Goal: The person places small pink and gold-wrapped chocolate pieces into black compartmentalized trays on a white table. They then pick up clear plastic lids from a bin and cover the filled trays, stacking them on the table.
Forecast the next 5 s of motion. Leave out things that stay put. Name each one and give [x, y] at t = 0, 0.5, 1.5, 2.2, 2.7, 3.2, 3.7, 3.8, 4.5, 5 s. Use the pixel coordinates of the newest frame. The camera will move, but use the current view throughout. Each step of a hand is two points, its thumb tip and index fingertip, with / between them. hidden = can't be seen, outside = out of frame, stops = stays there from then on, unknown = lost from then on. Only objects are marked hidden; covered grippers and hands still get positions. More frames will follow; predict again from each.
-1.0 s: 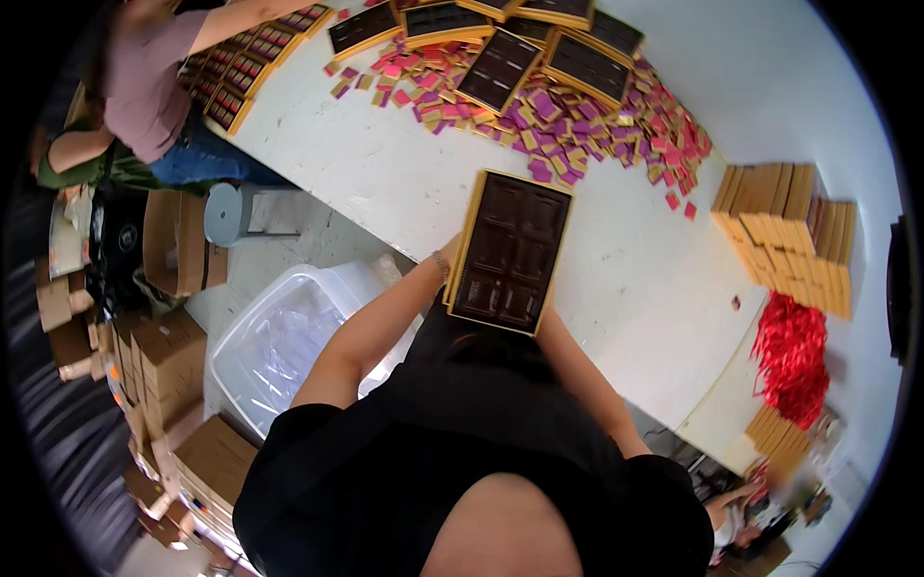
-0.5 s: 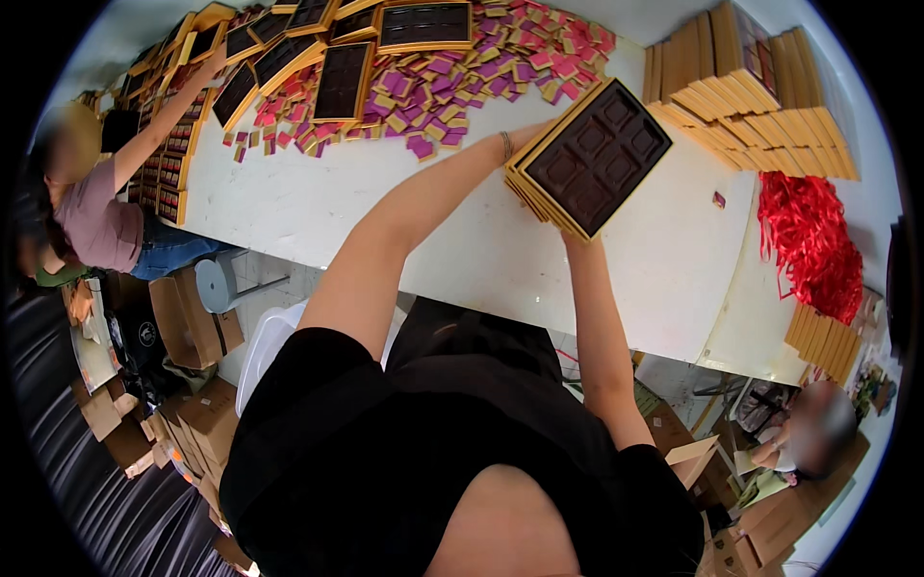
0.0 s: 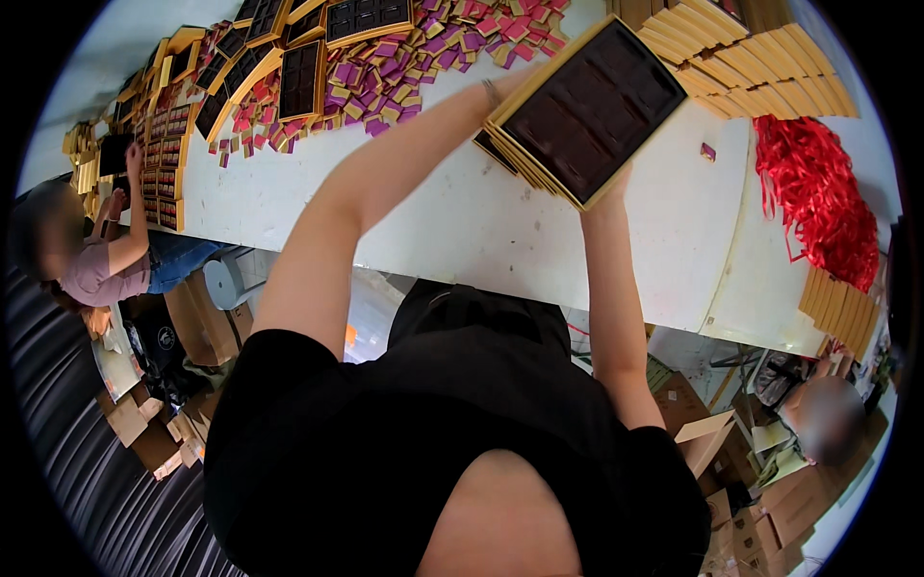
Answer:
stack of black trays with gold rims: [589, 111] [625, 160] [612, 234] [389, 176] [423, 244] [409, 218] [397, 236] [386, 248] [498, 256] [478, 244]
black tray with gold rim: hidden hidden hidden [473, 186] [473, 186] [473, 186] [473, 186] [473, 186] [641, 103] [630, 101]
left hand: [557, 64]/[573, 93] [604, 115]/[616, 144] [608, 185]/[606, 167] [371, 136]/[393, 146] [428, 213]/[437, 189] [414, 195]/[421, 165] [409, 214]/[416, 175] [390, 219]/[406, 190] [520, 251]/[546, 209] [496, 234]/[512, 199]

